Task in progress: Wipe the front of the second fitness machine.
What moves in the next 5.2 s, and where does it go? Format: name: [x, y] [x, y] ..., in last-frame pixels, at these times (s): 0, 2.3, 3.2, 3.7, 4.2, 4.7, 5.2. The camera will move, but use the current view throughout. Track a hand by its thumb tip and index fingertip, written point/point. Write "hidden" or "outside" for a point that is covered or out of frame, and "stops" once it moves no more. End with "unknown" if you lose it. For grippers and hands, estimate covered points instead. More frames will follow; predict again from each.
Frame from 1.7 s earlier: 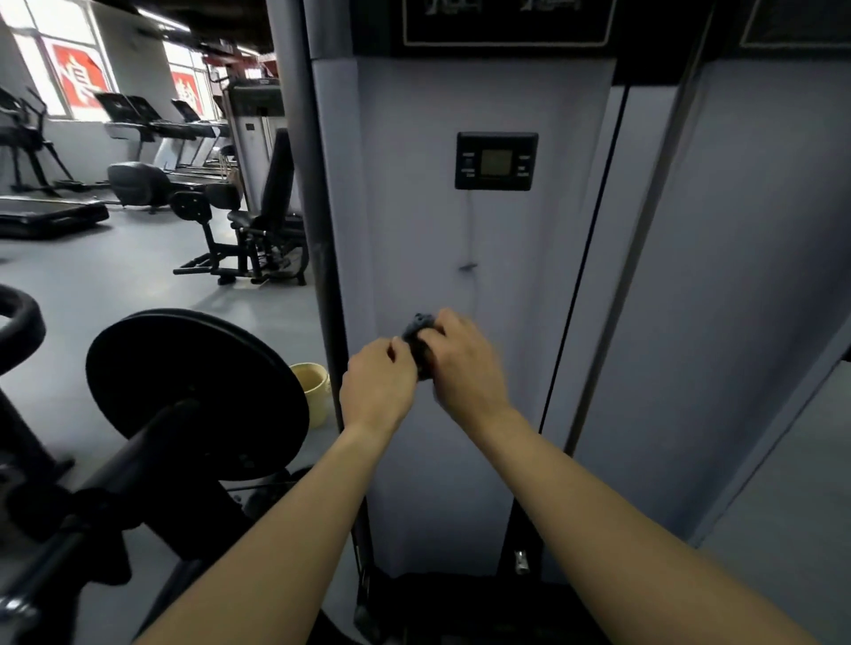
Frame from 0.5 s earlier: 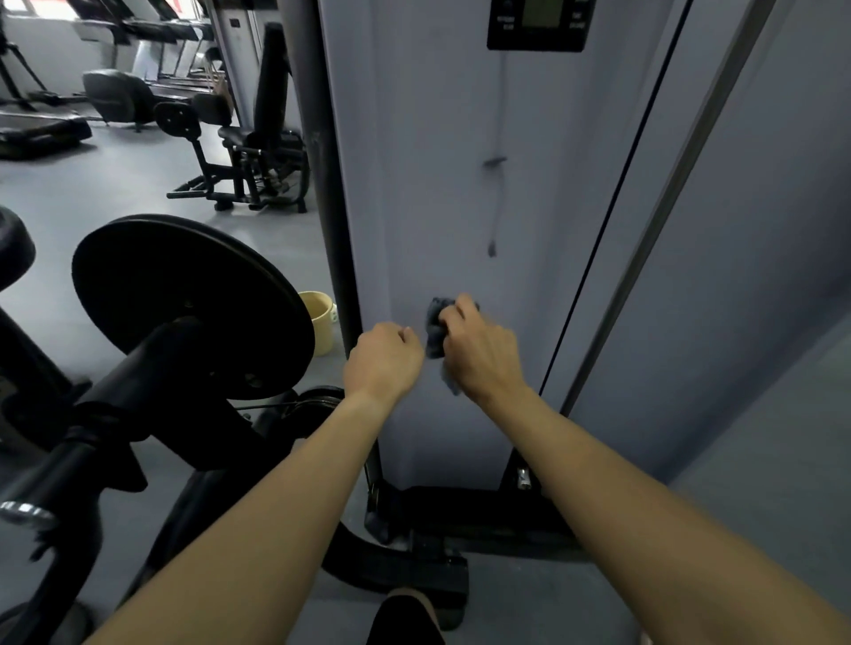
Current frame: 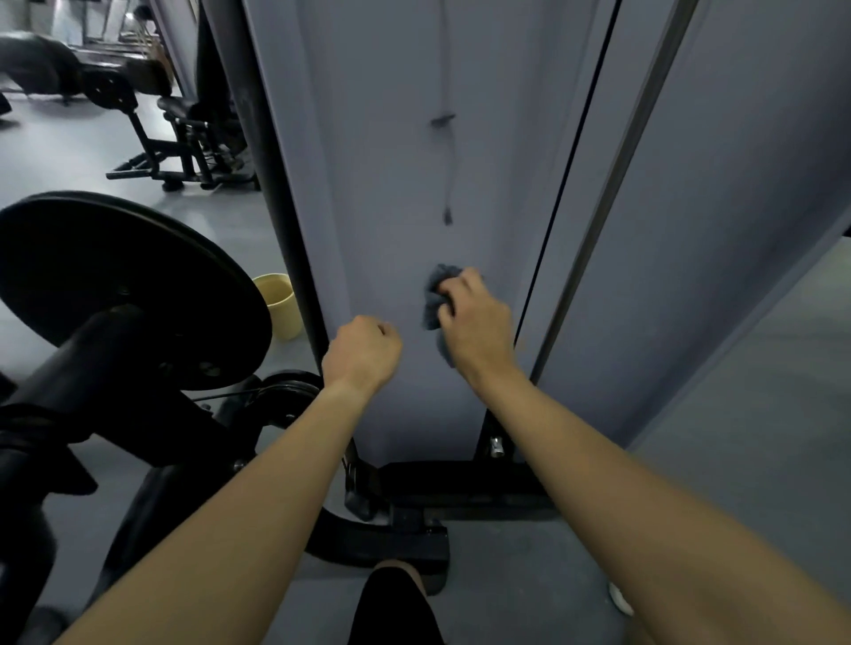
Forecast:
gray cleaning cloth: [441, 303] [694, 320] [640, 350] [614, 340] [683, 349] [664, 349] [610, 373]
left hand: [386, 327]/[387, 356] [588, 313]/[557, 306] [571, 344]/[587, 346] [568, 335]/[571, 324] [566, 344]/[568, 327] [567, 368]/[563, 347] [557, 396]/[546, 369]
right hand: [448, 303]/[447, 298] [705, 325]/[713, 314] [647, 344]/[639, 335] [620, 351]/[616, 342] [691, 349]/[692, 334] [667, 356]/[671, 335] [613, 384]/[612, 366]

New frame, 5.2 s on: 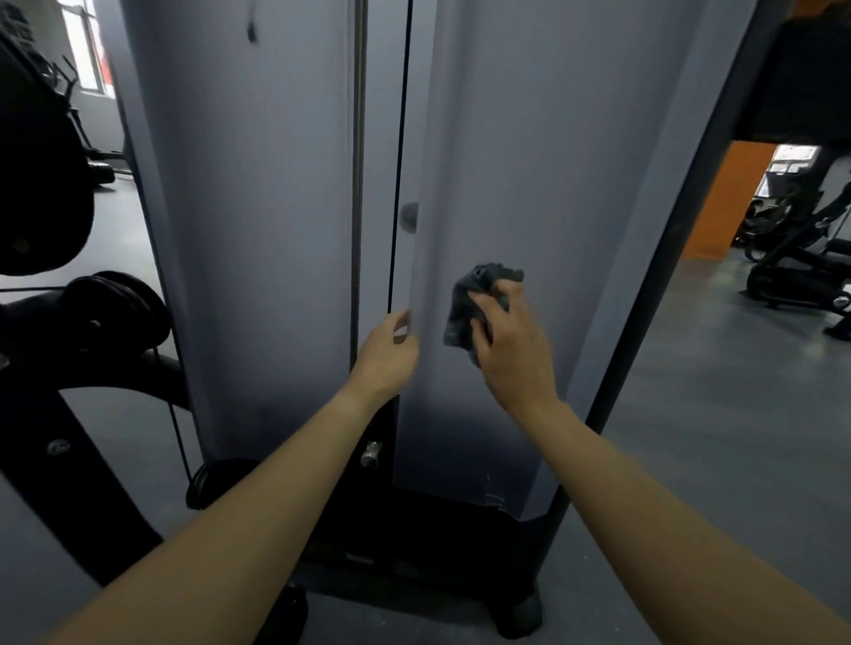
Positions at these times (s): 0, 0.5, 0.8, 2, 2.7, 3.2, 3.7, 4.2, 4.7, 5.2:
gray cleaning cloth: [476, 303] [443, 347] [430, 381] [479, 456] [475, 509] [416, 475] [489, 474] [409, 452] [409, 468] [413, 491]
left hand: [413, 335]/[411, 308] [405, 389]/[403, 361] [404, 404]/[402, 376] [404, 481]/[413, 448] [401, 484]/[399, 448] [396, 485]/[403, 453] [398, 490]/[400, 454] [379, 488]/[386, 481] [385, 496]/[383, 496] [383, 525]/[385, 534]
right hand: [481, 320]/[479, 293] [451, 360]/[449, 332] [442, 387]/[438, 374] [489, 455]/[491, 452] [488, 506]/[486, 500] [420, 497]/[415, 470] [497, 478]/[495, 473] [422, 457]/[421, 434] [422, 469]/[422, 454] [431, 496]/[427, 479]

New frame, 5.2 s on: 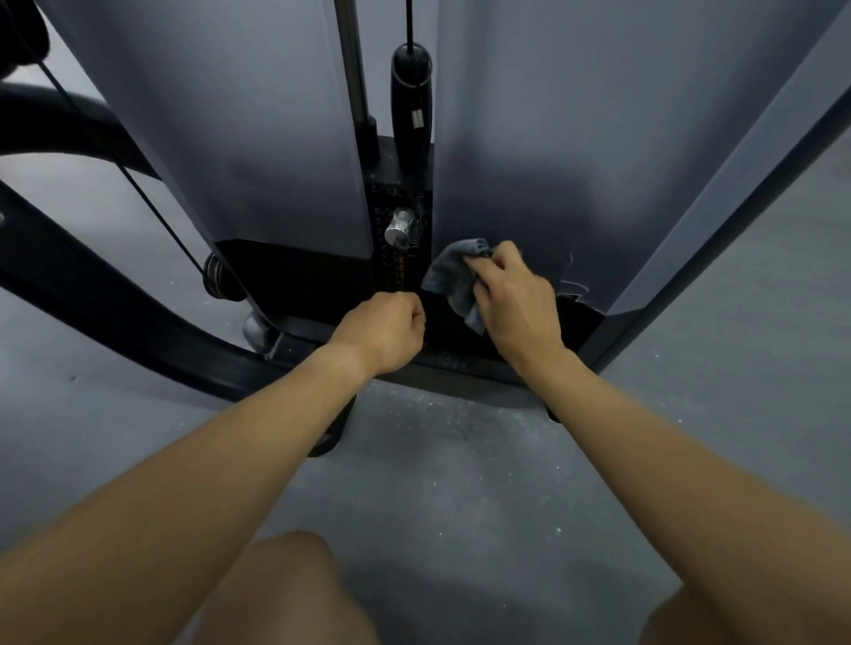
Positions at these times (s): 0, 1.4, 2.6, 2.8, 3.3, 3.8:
gray cleaning cloth: [459, 277] [494, 371] [517, 342] [487, 324] [429, 332] [478, 366]
left hand: [418, 315]/[422, 326] [452, 354]/[452, 352] [456, 333]/[458, 333] [442, 334]/[444, 331] [403, 349]/[404, 353] [438, 349]/[436, 347]
right hand: [484, 283]/[478, 261] [512, 386]/[511, 375] [528, 354]/[524, 338] [496, 337]/[494, 317] [438, 357]/[430, 328] [489, 381]/[489, 370]

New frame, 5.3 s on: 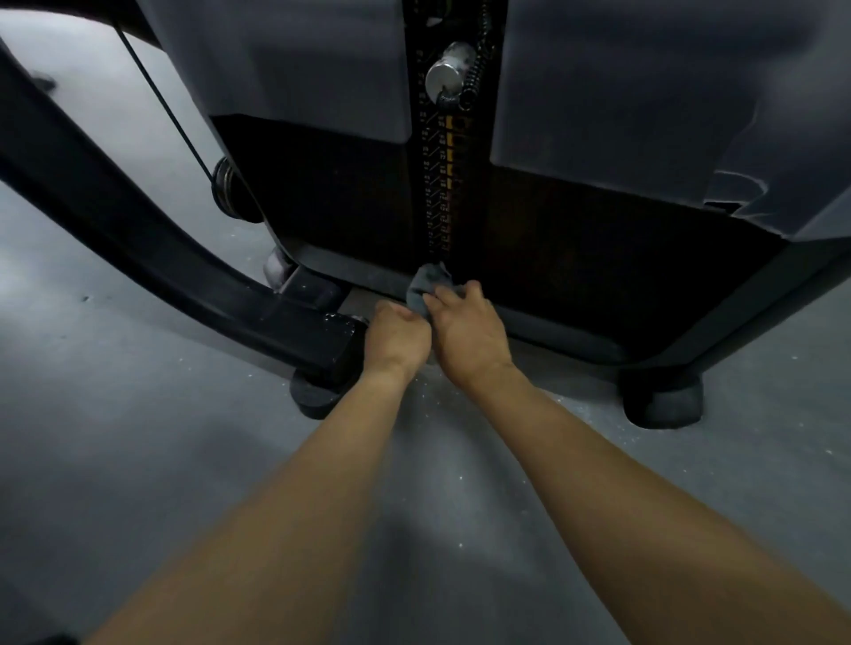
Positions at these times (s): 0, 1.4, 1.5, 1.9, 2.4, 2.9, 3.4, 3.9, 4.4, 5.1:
gray cleaning cloth: [428, 286] [397, 284] [385, 279] [298, 250] [314, 249] [365, 280] [338, 259] [264, 210] [229, 129] outside
left hand: [410, 317]/[411, 314] [340, 288]/[343, 279] [330, 280]/[333, 274] [269, 259]/[274, 263] [287, 255]/[288, 256] [310, 267]/[311, 265] [307, 257]/[304, 255] [257, 212]/[259, 223] [207, 99]/[216, 120] outside
right hand: [443, 327]/[433, 293] [407, 307]/[402, 293] [402, 297]/[395, 286] [300, 272]/[292, 248] [325, 276]/[308, 260] [378, 296]/[374, 288] [352, 280]/[335, 257] [271, 233]/[262, 217] [251, 140]/[225, 101] outside

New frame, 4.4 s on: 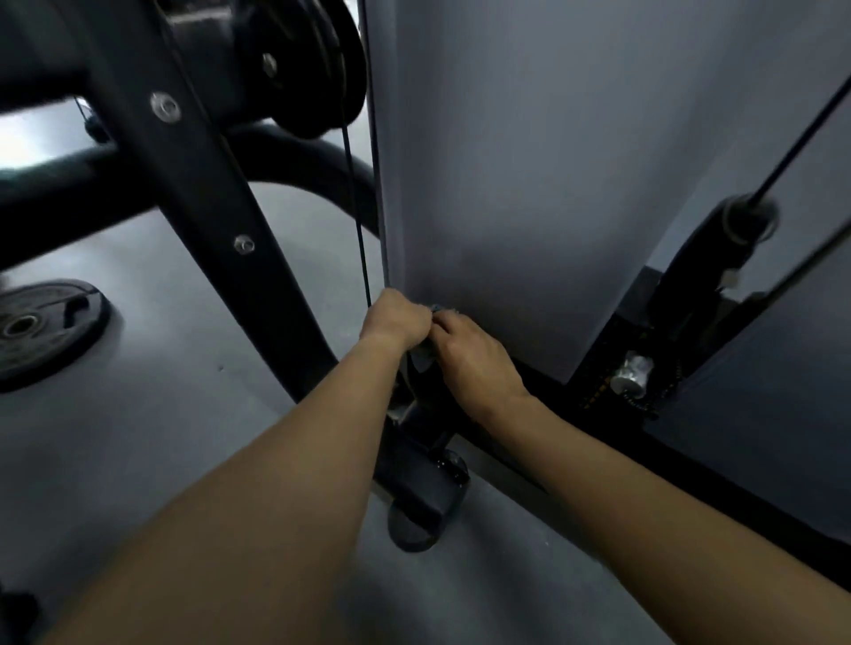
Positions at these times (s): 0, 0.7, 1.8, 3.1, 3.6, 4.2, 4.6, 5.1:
gray cleaning cloth: [425, 340] [481, 56] [469, 210] [527, 283] [434, 259] [441, 256] [547, 281] [574, 312]
left hand: [416, 316]/[409, 318] [387, 103]/[392, 96] [414, 230]/[420, 223] [424, 285]/[431, 283] [388, 294]/[394, 287] [394, 290]/[399, 289] [451, 297]/[453, 293] [450, 317]/[449, 314]
right hand: [440, 352]/[428, 319] [520, 128]/[497, 73] [497, 252]/[487, 231] [550, 299]/[549, 287] [448, 276]/[440, 251] [458, 282]/[460, 266] [562, 303]/[569, 289] [586, 331]/[590, 319]

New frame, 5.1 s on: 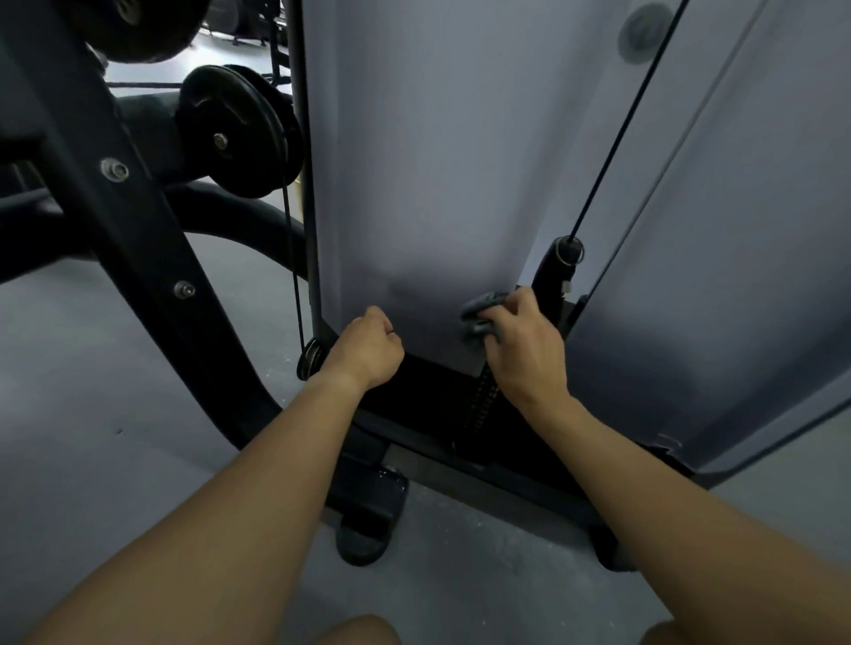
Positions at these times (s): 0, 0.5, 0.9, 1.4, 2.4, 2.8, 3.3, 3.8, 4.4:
gray cleaning cloth: [481, 317] [401, 353] [347, 332] [350, 396] [325, 463] [361, 464] [369, 420] [467, 91] hidden
left hand: [390, 331]/[388, 329] [357, 343]/[357, 343] [323, 348]/[327, 345] [314, 365]/[315, 359] [298, 422]/[299, 419] [315, 438]/[318, 437] [360, 409]/[352, 403] [490, 21]/[430, 32] unknown
right hand: [491, 329]/[492, 320] [418, 368]/[407, 348] [371, 357]/[363, 335] [367, 420]/[352, 392] [329, 478]/[331, 468] [361, 473]/[372, 458] [357, 404]/[358, 413] [472, 47]/[439, 23] unknown

